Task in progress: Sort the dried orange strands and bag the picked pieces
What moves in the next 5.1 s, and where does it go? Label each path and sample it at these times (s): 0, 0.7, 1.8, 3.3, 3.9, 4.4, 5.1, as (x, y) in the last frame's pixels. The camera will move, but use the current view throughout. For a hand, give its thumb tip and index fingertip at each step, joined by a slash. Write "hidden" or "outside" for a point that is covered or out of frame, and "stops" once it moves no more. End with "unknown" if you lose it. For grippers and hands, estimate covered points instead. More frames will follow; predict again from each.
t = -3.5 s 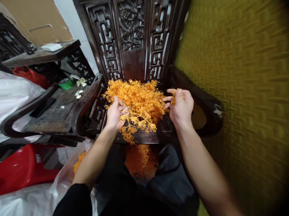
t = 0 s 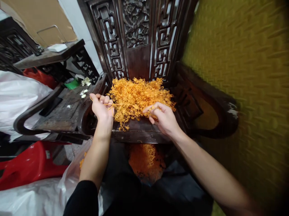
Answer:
branched orange sprig: (126, 110) (126, 112) (118, 118) (162, 101) (138, 106) (129, 107) (128, 109)
handful of small orange pieces: (153, 114) (152, 114) hidden hidden (161, 117) (159, 119) (156, 121)
left hand: (86, 91)/(97, 96) (96, 91)/(104, 97) (80, 88)/(96, 106) (152, 111)/(150, 113) (121, 102)/(128, 98) (113, 99)/(116, 96) (113, 98)/(114, 98)
right hand: (151, 112)/(156, 114) (142, 113)/(141, 110) unknown

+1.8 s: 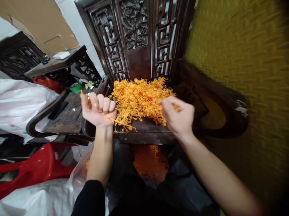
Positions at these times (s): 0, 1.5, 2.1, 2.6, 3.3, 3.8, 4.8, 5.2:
branched orange sprig: (118, 120) (162, 102) (139, 108) (130, 109) (129, 110) (138, 110) (132, 105) (138, 107)
handful of small orange pieces: hidden hidden (162, 118) (160, 119) (157, 122) hidden hidden (155, 120)
left hand: (80, 93)/(96, 110) (152, 112)/(150, 114) (122, 104)/(129, 100) (114, 101)/(117, 98) (114, 100)/(116, 100) (128, 103)/(131, 101) (122, 104)/(125, 103) (127, 101)/(130, 100)

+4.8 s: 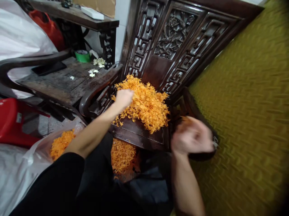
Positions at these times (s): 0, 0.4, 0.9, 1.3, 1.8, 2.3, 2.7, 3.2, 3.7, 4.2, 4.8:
branched orange sprig: (138, 103) (146, 108) (144, 107) (149, 107) (132, 101) (145, 107) (136, 103) (148, 110) stops
handful of small orange pieces: hidden (157, 125) (158, 126) (158, 124) (157, 129) (151, 128) (150, 133) (151, 127) (151, 131) (171, 130) (149, 130)
left hand: (130, 98)/(132, 99) (140, 98)/(141, 98) (138, 95)/(140, 95) (142, 99)/(144, 99) (124, 92)/(127, 91) (136, 99)/(142, 96) (131, 95)/(135, 92) (143, 105)/(148, 103) (144, 103)/(145, 101) (139, 104)/(146, 102) (146, 106)/(150, 104)

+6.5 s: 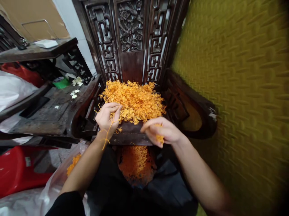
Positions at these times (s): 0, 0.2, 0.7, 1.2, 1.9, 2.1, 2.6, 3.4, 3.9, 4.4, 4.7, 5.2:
branched orange sprig: (116, 116) (120, 114) (119, 112) (106, 109) (112, 112) (105, 110) (114, 110) (124, 115) (123, 116) (119, 112) (119, 109) (123, 111)
handful of small orange pieces: (159, 137) (137, 140) (145, 124) (151, 123) (139, 138) (139, 139) (136, 129) (137, 128) (140, 130) (140, 132) (142, 130) (148, 128)
left hand: (122, 108)/(120, 109) (125, 109)/(124, 110) (123, 108)/(121, 110) (107, 104)/(104, 106) (107, 99)/(105, 104) (104, 97)/(102, 102) (113, 99)/(111, 103) (130, 112)/(128, 115) (129, 112)/(129, 111) (123, 104)/(120, 106) (119, 98)/(117, 101) (130, 103)/(129, 106)
right hand: (146, 128)/(138, 129) (130, 135)/(122, 136) (148, 107)/(141, 116) (150, 113)/(145, 106) (130, 128)/(137, 136) (132, 128)/(127, 130) (132, 117)/(128, 125) (141, 114)/(133, 123) (138, 118)/(137, 126) (134, 121)/(137, 129) (136, 120)/(141, 127) (142, 121)/(150, 122)

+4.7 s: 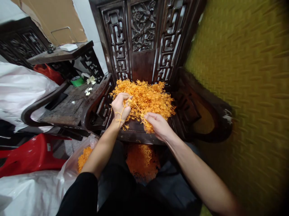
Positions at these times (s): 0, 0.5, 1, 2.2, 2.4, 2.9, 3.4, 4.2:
branched orange sprig: (127, 106) (131, 108) (128, 108) (123, 107) (122, 108) (105, 97) hidden hidden
handful of small orange pieces: (148, 126) (155, 126) (150, 123) (154, 113) (155, 114) (156, 115) (170, 117) (148, 124)
left hand: (128, 95)/(126, 98) (138, 101)/(137, 103) (135, 101)/(134, 104) (131, 99)/(129, 102) (131, 98)/(128, 101) (102, 88)/(106, 92) (138, 165)/(153, 166) (142, 113)/(142, 114)
right hand: (143, 117)/(148, 124) (149, 118)/(157, 120) (145, 117)/(149, 116) (146, 109)/(150, 113) (146, 110)/(151, 114) (148, 116)/(153, 119) (170, 101)/(166, 105) (144, 111)/(141, 114)

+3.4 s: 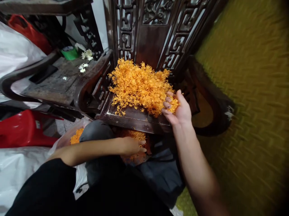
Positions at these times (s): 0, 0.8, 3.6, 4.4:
handful of small orange pieces: (173, 106) (148, 111) hidden hidden
left hand: (131, 149)/(145, 151) (143, 99)/(143, 100) (129, 115)/(131, 113) (149, 96)/(149, 79)
right hand: (177, 89)/(170, 93) (146, 97)/(142, 100) (140, 100)/(139, 102) (185, 73)/(183, 71)

